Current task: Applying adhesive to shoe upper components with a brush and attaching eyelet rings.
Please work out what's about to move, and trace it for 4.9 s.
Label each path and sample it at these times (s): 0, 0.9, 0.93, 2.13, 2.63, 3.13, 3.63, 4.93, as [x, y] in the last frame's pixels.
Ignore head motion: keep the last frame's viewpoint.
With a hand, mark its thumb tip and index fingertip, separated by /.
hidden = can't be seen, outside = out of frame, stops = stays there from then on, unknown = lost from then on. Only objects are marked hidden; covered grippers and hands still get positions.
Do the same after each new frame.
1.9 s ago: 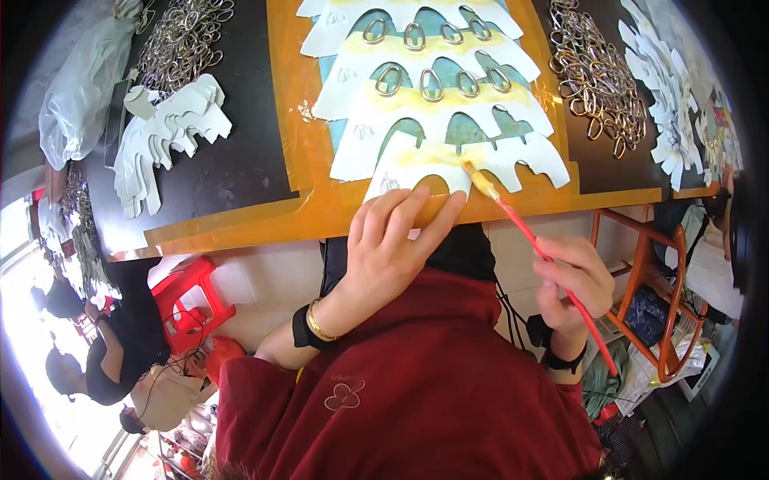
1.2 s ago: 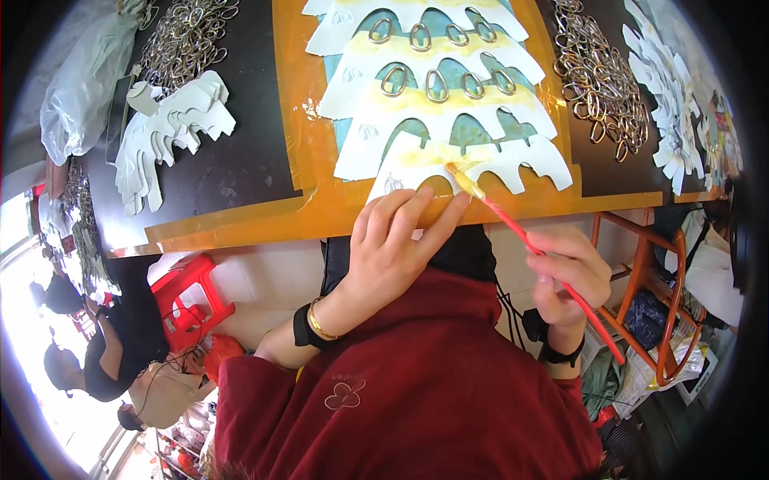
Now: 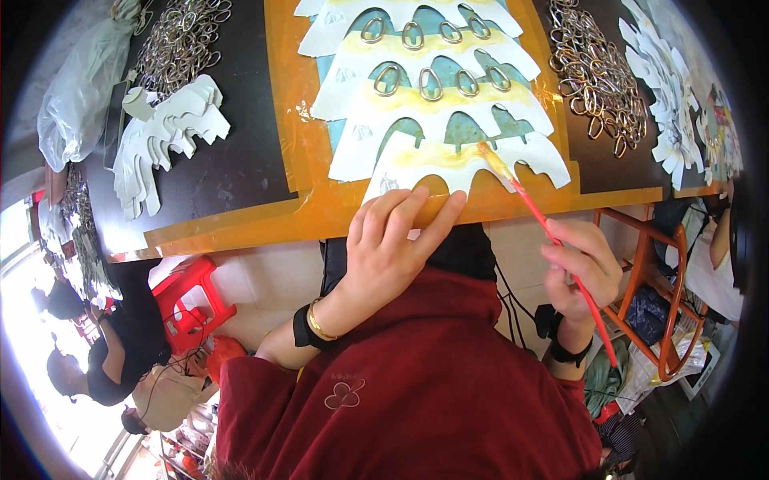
red-handled glue brush: [554, 238] [558, 249] [556, 251] [544, 260] [573, 265] [574, 254] [576, 258] [593, 185]
left hand: [415, 220]/[458, 197] [411, 220]/[459, 196] [410, 221]/[459, 196] [412, 216]/[457, 190] [424, 208]/[458, 187] [422, 206]/[460, 183] [422, 207]/[461, 183] [418, 214]/[454, 190]
right hand: [556, 256]/[550, 247] [560, 270]/[554, 262] [559, 271]/[553, 264] [545, 269]/[539, 262] [564, 254]/[562, 249] [562, 244]/[556, 240] [565, 244]/[560, 242] [608, 197]/[599, 178]

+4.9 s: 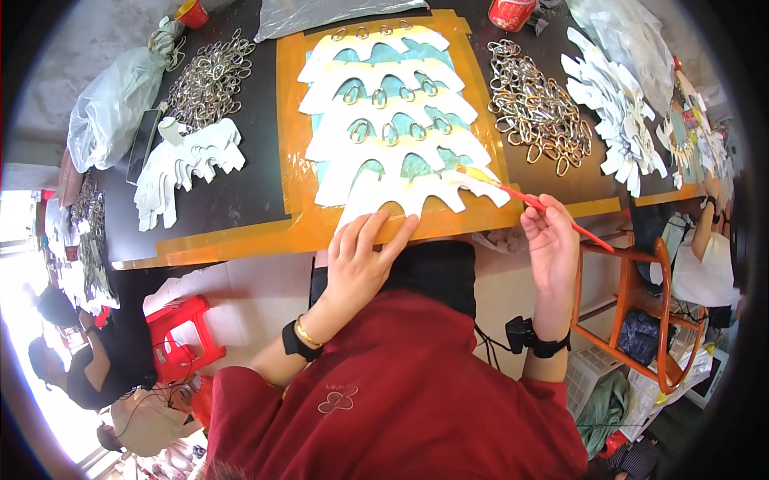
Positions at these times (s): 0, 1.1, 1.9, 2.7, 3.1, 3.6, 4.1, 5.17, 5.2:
red-handled glue brush: [537, 205] outside outside hidden [546, 236] [533, 234] [528, 242] stops
left hand: [386, 246]/[412, 221] [388, 248]/[414, 228] [389, 245]/[413, 225] [386, 244]/[410, 225] [400, 278]/[420, 259] [439, 258]/[460, 235] stops
right hand: [553, 213]/[542, 198] outside outside [692, 69]/[683, 49] [558, 251]/[555, 239] [536, 248]/[532, 236] [527, 259]/[523, 248] stops

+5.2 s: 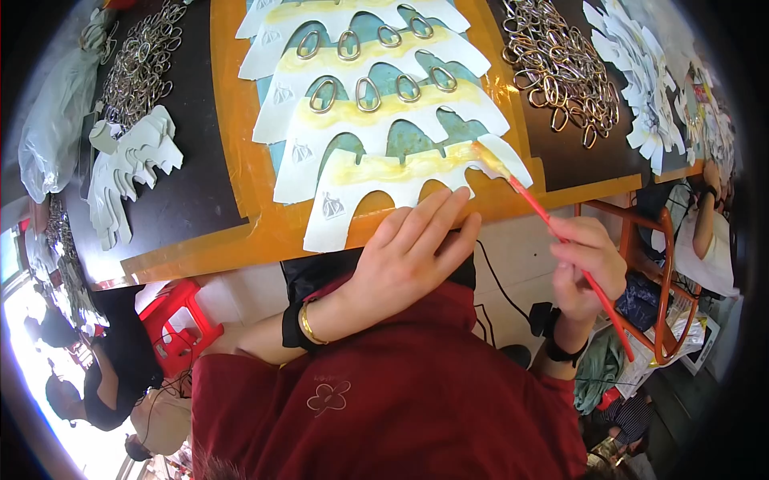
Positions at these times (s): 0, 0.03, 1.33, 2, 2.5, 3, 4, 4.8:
red-handled glue brush: [561, 238] [555, 238] [563, 222] [565, 234] [565, 235] [548, 242] [545, 232] [552, 248]
right hand: [555, 258]/[552, 248] [553, 258]/[550, 248] [559, 248]/[553, 242] [553, 257]/[553, 252] [554, 257]/[553, 255] [537, 265]/[534, 263] [542, 255]/[536, 251] [553, 265]/[545, 261]

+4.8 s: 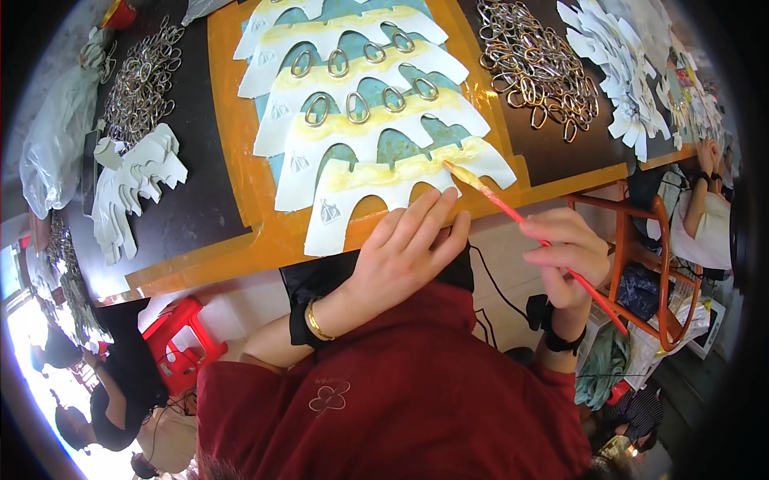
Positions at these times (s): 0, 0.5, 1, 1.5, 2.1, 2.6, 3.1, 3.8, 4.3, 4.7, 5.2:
red-handled glue brush: [538, 236] [551, 219] [597, 196] outside outside outside stops
white scalloped shoe upper piece: [402, 176] [401, 179] [404, 178] [408, 175] [404, 181] [402, 173] [405, 175] [418, 210] [444, 289] [408, 246] outside
left hand: [437, 235]/[462, 215] [435, 237]/[462, 216] [441, 243]/[462, 217] [347, 248]/[353, 237] [328, 239]/[311, 229] [333, 228]/[310, 213] [340, 224]/[316, 203] [347, 221]/[334, 188] [367, 257]/[358, 251] [343, 254]/[341, 246] [152, 83]/[171, 53]
right hand: [544, 256]/[535, 252] [551, 234]/[543, 233] [612, 213]/[608, 196] outside outside [514, 128]/[502, 100] [493, 164]/[485, 124] [535, 209]/[536, 191] [560, 284]/[567, 293] [551, 246]/[575, 228] outside

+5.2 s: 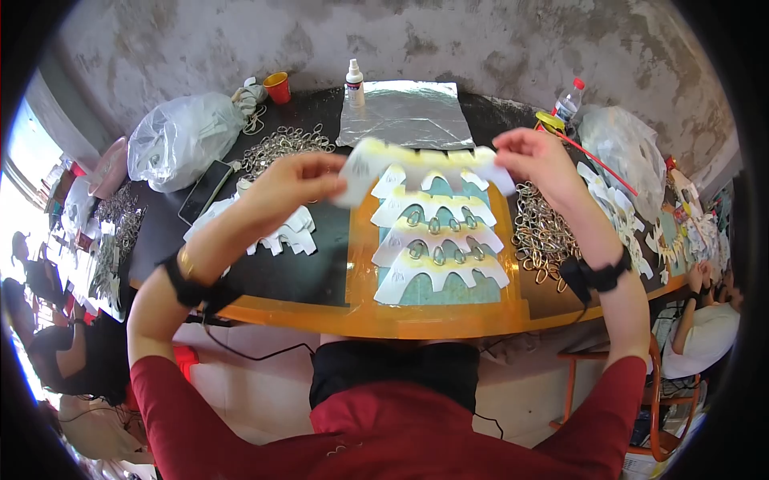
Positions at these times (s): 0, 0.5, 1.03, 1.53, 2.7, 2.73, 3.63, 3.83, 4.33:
white scalloped shoe upper piece: [423, 162] [417, 145] [419, 140] [419, 140] [419, 143] [418, 143] [416, 143] [421, 144] [423, 142]
metal eyelet ring: hidden hidden hidden [525, 192] [395, 125] stops
left hand: [343, 185]/[351, 171] [370, 149]/[369, 143] [369, 131]/[359, 144] [334, 90]/[331, 109] [381, 145]/[385, 133] [380, 145]/[386, 133] [386, 147]/[393, 140] [387, 149]/[395, 140] [379, 145]/[383, 123]
right hand: [500, 157]/[495, 146] [459, 146]/[459, 139] [525, 189]/[524, 185] [530, 198]/[524, 184] [403, 123]/[402, 121] [403, 124]/[401, 122] [402, 133]/[403, 128] [407, 123]/[410, 120] [528, 191]/[526, 186]

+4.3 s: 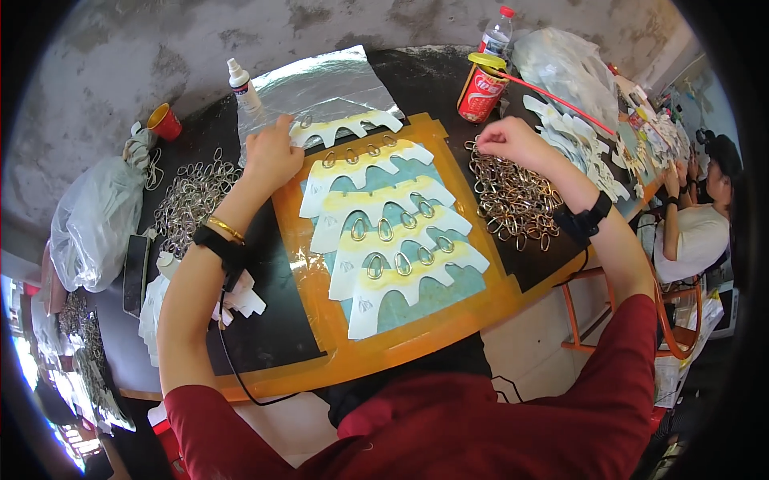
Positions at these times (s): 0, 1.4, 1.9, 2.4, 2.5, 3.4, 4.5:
white scalloped shoe upper piece: [340, 126] [335, 129] [338, 131] [339, 130] [332, 132] [309, 142] [346, 133]
metal eyelet ring: [472, 145] [333, 118] [334, 122] [335, 121] [329, 125] [299, 133] hidden
left hand: [291, 148]/[288, 120] [309, 159]/[320, 123] [315, 156]/[325, 127] [316, 153]/[325, 125] [311, 152]/[318, 120] [227, 180]/[221, 179] [339, 118]/[335, 115]
right hand: [477, 147]/[473, 141] [324, 111]/[328, 114] [326, 116]/[328, 116] [326, 113]/[332, 104] [323, 105]/[330, 99] [288, 116]/[284, 104] [370, 148]/[355, 143]

